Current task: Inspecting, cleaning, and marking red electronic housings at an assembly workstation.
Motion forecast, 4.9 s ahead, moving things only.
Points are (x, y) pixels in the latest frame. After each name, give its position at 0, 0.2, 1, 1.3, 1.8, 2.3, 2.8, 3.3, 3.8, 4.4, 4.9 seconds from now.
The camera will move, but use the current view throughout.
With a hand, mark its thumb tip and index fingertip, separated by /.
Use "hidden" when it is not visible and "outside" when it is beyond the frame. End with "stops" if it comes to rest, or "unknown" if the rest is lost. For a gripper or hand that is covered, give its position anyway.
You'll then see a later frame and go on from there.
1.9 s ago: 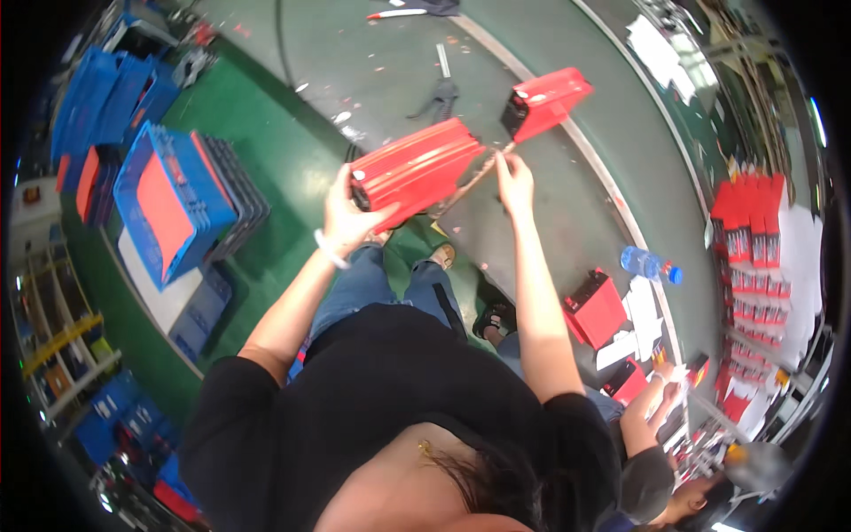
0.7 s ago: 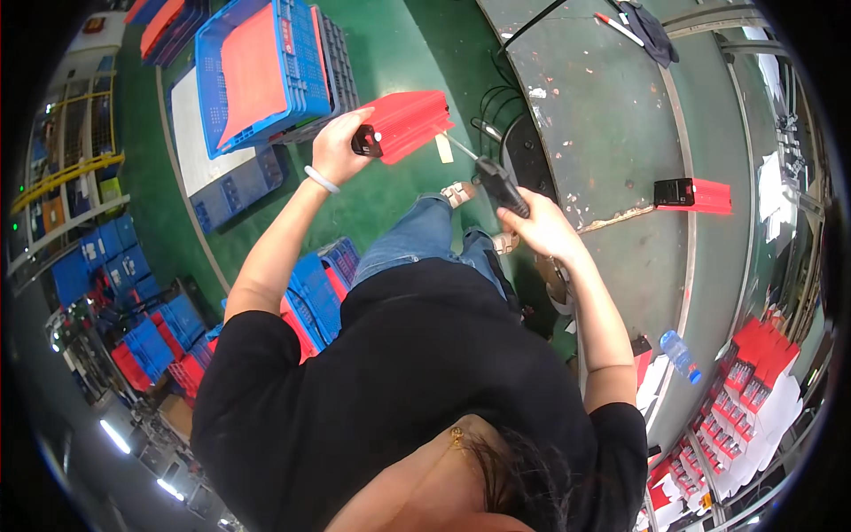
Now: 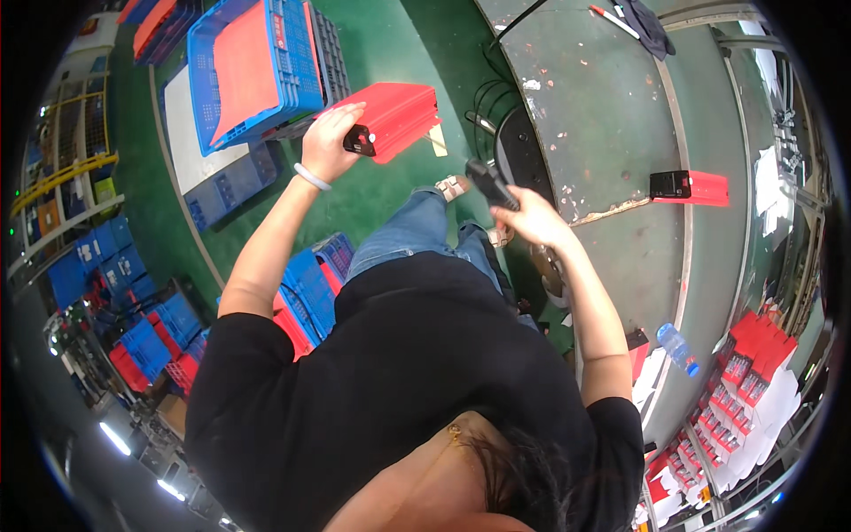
red inverter housing: (391, 120) (389, 119) (383, 135) (383, 133) (394, 132) (422, 126) (448, 150) (478, 207) (495, 228) (518, 234) (529, 234)
black air blow gun: (488, 184) (492, 182) (482, 197) (488, 181) (501, 203) (614, 131) stops
dark grey wiping cloth: hidden hidden hidden hidden hidden hidden (580, 192) (572, 278) (544, 301) (564, 330) (573, 326)
left hand: (364, 134)/(362, 109) (365, 134)/(360, 108) (352, 137)/(360, 141) (349, 139)/(360, 143) (359, 135)/(371, 141) (372, 144)/(407, 135) (398, 150)/(445, 141) (435, 161)/(484, 162) (468, 170)/(507, 183) (500, 178)/(530, 198) (510, 178)/(534, 200)
right hand: (496, 209)/(500, 205) (498, 212)/(504, 211) (483, 223)/(488, 208) (480, 213)/(486, 201) (502, 230)/(507, 216) (616, 140)/(631, 146) (576, 175)/(581, 159) (573, 265)/(587, 255) (538, 313)/(550, 313) (582, 316)/(590, 311) (574, 328)/(582, 323)

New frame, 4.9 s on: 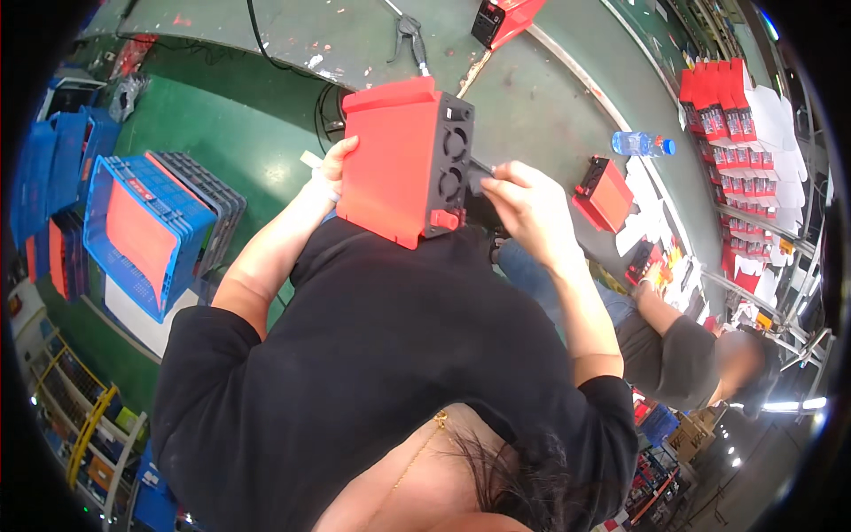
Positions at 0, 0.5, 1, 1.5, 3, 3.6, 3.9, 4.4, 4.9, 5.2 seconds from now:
red inverter housing: (402, 162) (410, 160) (407, 147) (466, 119) (559, 175) (543, 148) (542, 141) (546, 146) (570, 140) (570, 140)
red inverter housing: (507, 19) (507, 19) (507, 19) (507, 19) (507, 19) (507, 19) (507, 19) (507, 19) (492, 15) (443, 25)
dark grey wiping cloth: (481, 190) (464, 171) (490, 187) hidden hidden (536, 207) (528, 188) (523, 188) (517, 168) hidden
left hand: (346, 137)/(382, 135) (356, 133)/(391, 138) (357, 129)/(391, 133) (405, 52)/(429, 84) (546, 137)/(582, 114) (553, 126)/(557, 120) (561, 123)/(551, 119) (579, 109)/(579, 88) (494, 12)/outside (424, 37)/outside
right hand: (487, 191)/(484, 179) (473, 187)/(472, 176) (502, 188)/(503, 182) (511, 130)/(488, 127) (512, 173)/(474, 178) (551, 194)/(539, 190) (543, 176)/(531, 173) (541, 182)/(536, 178) (525, 154)/(515, 150) (467, 96)/(474, 92)

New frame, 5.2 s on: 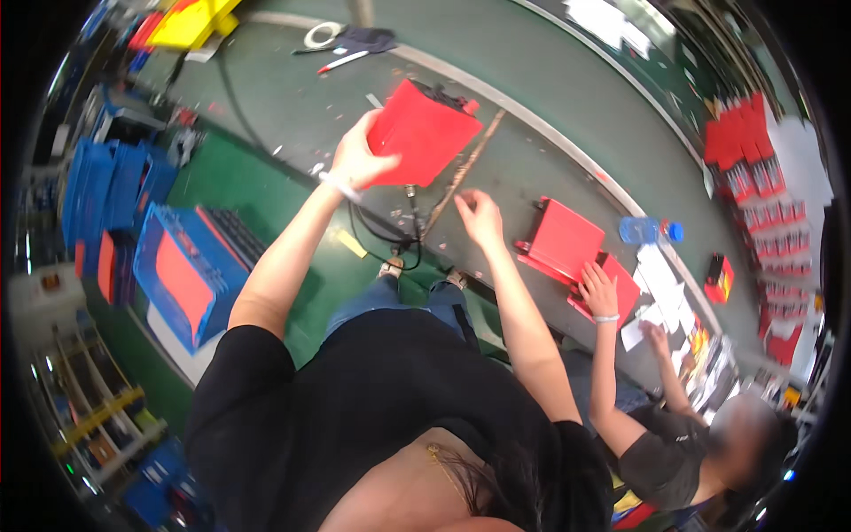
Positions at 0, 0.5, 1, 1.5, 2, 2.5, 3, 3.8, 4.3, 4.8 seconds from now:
red inverter housing: (422, 133) (283, 239) (286, 248) (273, 266) (270, 274) (270, 290) (272, 290) (291, 258) (325, 232) (343, 225)
black air blow gun: (397, 142) (392, 142) (418, 133) (317, 294) (313, 293) (330, 240) (311, 265) (441, 148) stops
left hand: (396, 154)/(386, 112) (271, 266)/(254, 236) (270, 276)/(255, 244) (263, 289)/(250, 263) (264, 295)/(250, 270) (242, 305)/(251, 293) (242, 305)/(253, 293) (258, 288)/(257, 254) (300, 260)/(292, 228) (315, 248)/(309, 215)
right hand: (455, 200)/(466, 193) (413, 172)/(429, 167) (428, 155)/(428, 158) (363, 303)/(371, 297) (347, 299)/(359, 289) (363, 265)/(372, 258) (352, 286)/(360, 277) (457, 149)/(471, 143) (327, 204)/(322, 192) (343, 209)/(332, 198)

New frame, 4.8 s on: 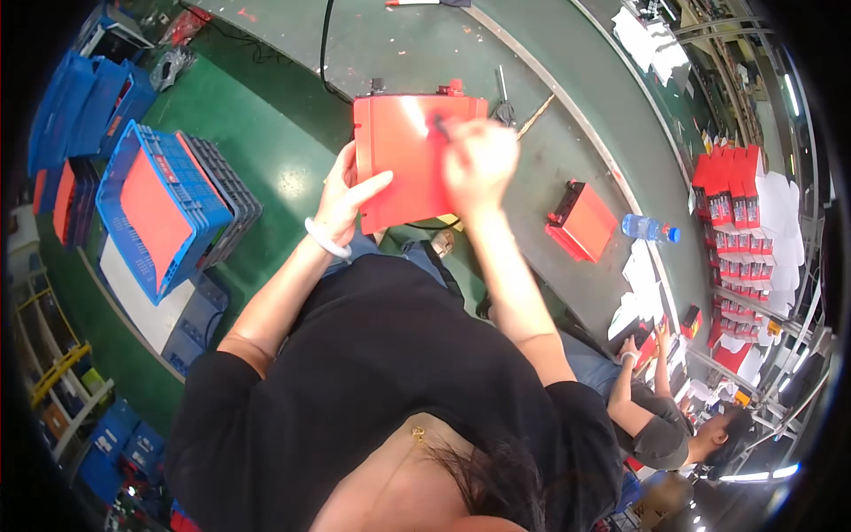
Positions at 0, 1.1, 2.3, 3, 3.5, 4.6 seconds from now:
red inverter housing: (412, 160) (463, 147) (482, 137) (467, 166) (426, 195) (414, 211)
dark grey wiping cloth: (441, 129) (527, 159) hidden hidden (532, 180) (526, 190)
left hand: (391, 176)/(374, 140) (423, 196)/(414, 121) (473, 173)/(453, 118) (427, 112)/(423, 104) (386, 151)/(410, 157) (380, 191)/(395, 168)
right hand: (444, 139)/(442, 124) (517, 162)/(531, 155) (456, 169)/(505, 153) (541, 158)/(510, 152) (528, 180)/(534, 172) (536, 181)/(531, 175)

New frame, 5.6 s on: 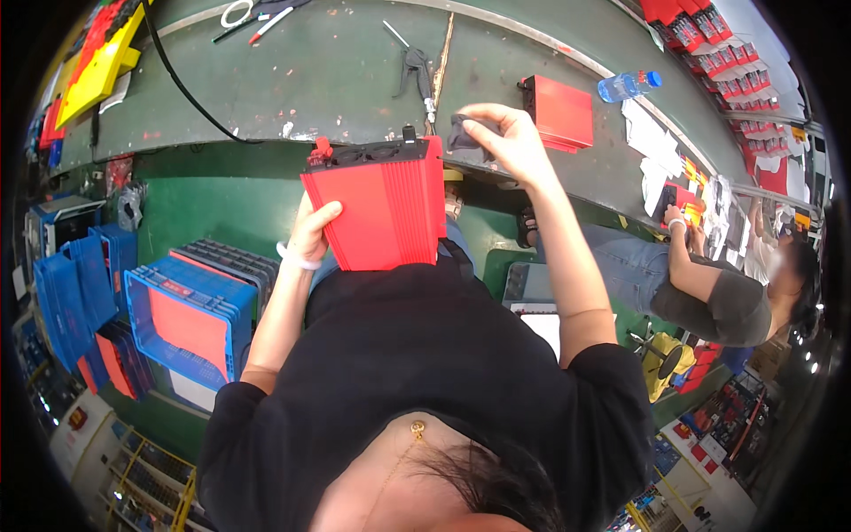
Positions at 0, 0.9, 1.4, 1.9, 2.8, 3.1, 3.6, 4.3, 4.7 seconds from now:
red inverter housing: (379, 206) (368, 200) (340, 166) (355, 167) (362, 177) (364, 163) (344, 115) (421, 133) (372, 100)
dark grey wiping cloth: (465, 137) (438, 199) (567, 199) (464, 169) (380, 104) (383, 94) (473, 208) (497, 128) (511, 78)
left hand: (336, 203)/(345, 177) (318, 194)/(337, 184) (273, 181)/(305, 158) (285, 181)/(321, 154) (299, 183)/(336, 148) (301, 172)/(332, 146) (291, 136)/(312, 120) (352, 132)/(372, 125) (323, 128)/(348, 116)
right hand: (465, 125)/(462, 121) (440, 217)/(426, 201) (545, 201)/(539, 190) (471, 177)/(478, 165) (387, 118)/(391, 99) (388, 115)/(388, 96) (481, 207)/(474, 206) (467, 99)/(458, 90) (510, 79)/(505, 74)

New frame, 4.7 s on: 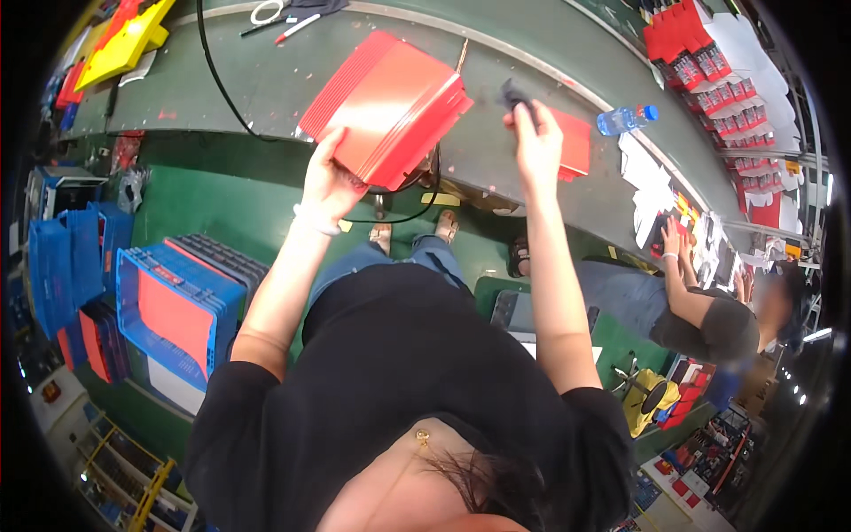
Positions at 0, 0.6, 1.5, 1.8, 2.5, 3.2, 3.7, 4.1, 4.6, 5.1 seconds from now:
red inverter housing: (386, 109) (379, 96) (373, 52) (366, 52) (379, 55) (381, 34) (387, 41) stops
dark grey wiping cloth: (516, 101) (465, 73) (459, 140) (410, 87) (417, 120) (415, 119) (405, 126) (526, 25) (476, 20) (485, 11)
left hand: (338, 129)/(362, 121) (344, 111)/(365, 100) (320, 64)/(352, 59) (321, 66)/(351, 56) (339, 55)/(364, 50) (346, 45)/(366, 39) (340, 53)/(367, 47) (330, 53)/(368, 51) (339, 51)/(370, 47) (344, 50)/(375, 46)
right hand: (515, 101)/(511, 97) (456, 106)/(453, 85) (463, 145)/(464, 141) (421, 109)/(412, 87) (434, 133)/(401, 123) (419, 94)/(408, 107) (425, 115)/(417, 125) (518, 31)/(527, 22) (473, 25)/(482, 15) (481, 12)/(489, 13)

